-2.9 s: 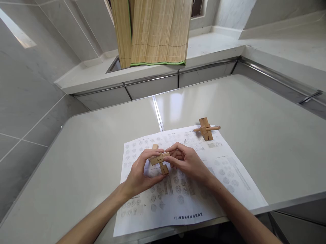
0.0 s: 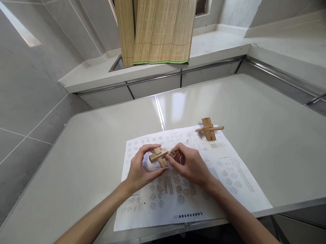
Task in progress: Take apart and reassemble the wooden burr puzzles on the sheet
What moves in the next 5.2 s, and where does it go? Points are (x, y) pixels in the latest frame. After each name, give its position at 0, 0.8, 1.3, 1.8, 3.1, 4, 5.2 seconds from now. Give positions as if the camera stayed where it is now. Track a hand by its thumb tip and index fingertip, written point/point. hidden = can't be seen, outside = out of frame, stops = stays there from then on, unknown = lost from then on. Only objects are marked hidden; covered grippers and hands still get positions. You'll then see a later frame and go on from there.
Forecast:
small numbered wooden burr block: (172, 155) (173, 155) (173, 155) (175, 150) (168, 156) stops
left hand: (166, 169)/(158, 148) (165, 169)/(156, 148) (165, 171)/(156, 149) (164, 166)/(155, 148) (168, 171)/(161, 152) (157, 155)/(157, 144) (163, 163)/(163, 147)
right hand: (168, 157)/(174, 159) (168, 156)/(174, 159) (168, 158)/(173, 160) (168, 153)/(174, 153) (168, 159)/(169, 160) (163, 164)/(168, 164) (165, 162)/(166, 160)

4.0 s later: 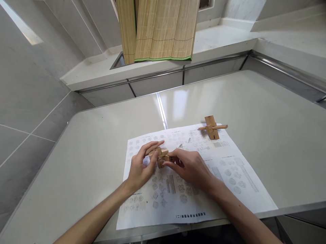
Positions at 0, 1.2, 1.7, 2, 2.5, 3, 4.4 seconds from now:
small light wooden burr cross: (159, 156) (159, 155) (162, 157) (161, 160) (160, 156) (160, 158) (189, 133)
small numbered wooden burr block: (169, 158) (171, 157) (170, 156) (168, 158) (165, 153) (164, 157) (191, 136)
left hand: (159, 153)/(159, 143) (164, 162)/(165, 145) (170, 170)/(166, 147) (172, 171)/(169, 150) (170, 170)/(160, 142) (171, 174)/(160, 142) (165, 160)/(167, 153)
right hand: (165, 163)/(170, 162) (167, 160)/(168, 159) (170, 157)/(168, 156) (168, 160)/(168, 158) (172, 152)/(167, 149) (167, 156)/(167, 158) (188, 138)/(192, 142)

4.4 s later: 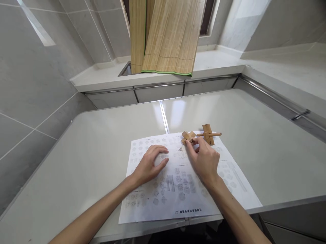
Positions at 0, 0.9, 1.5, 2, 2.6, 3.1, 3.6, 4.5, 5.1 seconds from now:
left hand: (167, 160)/(170, 154) (165, 158)/(169, 155) (156, 149)/(152, 154) (151, 151)/(143, 152) stops
right hand: (189, 141)/(192, 146) (190, 141)/(196, 139) (170, 150)/(179, 158) (171, 148)/(180, 156) (170, 149)/(180, 156) (170, 149)/(179, 156) (171, 147)/(181, 155) stops

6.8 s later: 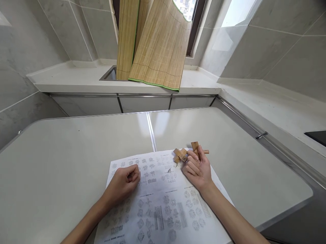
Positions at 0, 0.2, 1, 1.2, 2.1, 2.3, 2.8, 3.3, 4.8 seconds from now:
wooden plank with slot and narrow notch: (196, 147) (196, 147) (207, 152) (194, 165) (169, 186) (166, 187) (157, 181) (163, 187) (154, 197)
wooden plank with wide notch, marked 3: hidden hidden hidden hidden (176, 189) (175, 189) (161, 168) (170, 177) (163, 197)
slotted wooden plank, marked 2: (205, 152) (205, 152) (204, 154) (192, 167) (176, 199) (174, 199) (156, 175) (157, 181) (147, 199)
left hand: (138, 176)/(129, 180) (138, 176)/(129, 180) (138, 177)/(128, 180) (140, 178)/(130, 183) (163, 192)/(161, 206) (163, 193)/(162, 204) (154, 182)/(152, 191) (156, 186)/(156, 194) (166, 214)/(157, 177)
right hand: (198, 147)/(199, 160) (199, 146)/(200, 158) (193, 152)/(189, 157) (179, 170)/(175, 176) (174, 218)/(184, 217) (174, 216)/(189, 211) (176, 185)/(162, 191) (173, 182)/(164, 189) (163, 186)/(163, 192)

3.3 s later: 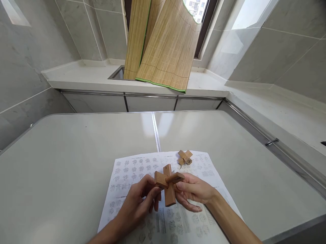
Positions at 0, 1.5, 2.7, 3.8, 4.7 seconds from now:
wooden plank with slot and narrow notch: (169, 188) (160, 197) (138, 178) (154, 188) (149, 183)
wooden plank with wide notch, marked 3: (174, 178) (166, 198) (142, 166) (152, 178) (156, 170)
slotted wooden plank, marked 2: (162, 180) (153, 197) (144, 173) (159, 181) (141, 191)
left hand: (160, 186)/(159, 194) (169, 216)/(162, 177) (145, 180)/(149, 158) (165, 199)/(160, 169) (153, 203)/(146, 159)
right hand: (177, 184)/(168, 190) (167, 187)/(167, 193) (175, 172)/(179, 185) (163, 187)/(168, 197) (155, 201)/(160, 206)

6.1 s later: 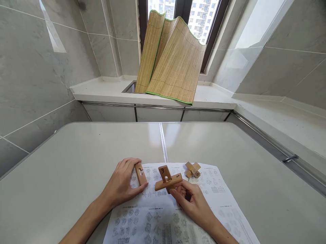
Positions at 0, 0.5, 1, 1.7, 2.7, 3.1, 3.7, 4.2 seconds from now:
wooden plank with wide notch, marked 3: (166, 176) (163, 180) (161, 186) (163, 194) (160, 186) (160, 187) (132, 174) (126, 175)
slotted wooden plank, marked 2: (169, 182) (166, 186) (165, 189) (167, 200) (170, 197) (174, 198) (177, 192) (160, 181)
left hand: (145, 182)/(143, 163) (149, 187)/(154, 170) (163, 187)/(161, 194) (162, 188)/(162, 199) (156, 180)/(158, 190) (157, 181)/(158, 190) (135, 161)/(130, 173) (128, 161)/(120, 174)
right hand: (170, 189)/(173, 197) (168, 193)/(170, 198) (167, 208)/(164, 192) (176, 214)/(169, 189) (172, 194)/(169, 189) (175, 194)/(176, 187) (175, 188)/(171, 182) (160, 178)/(160, 176)

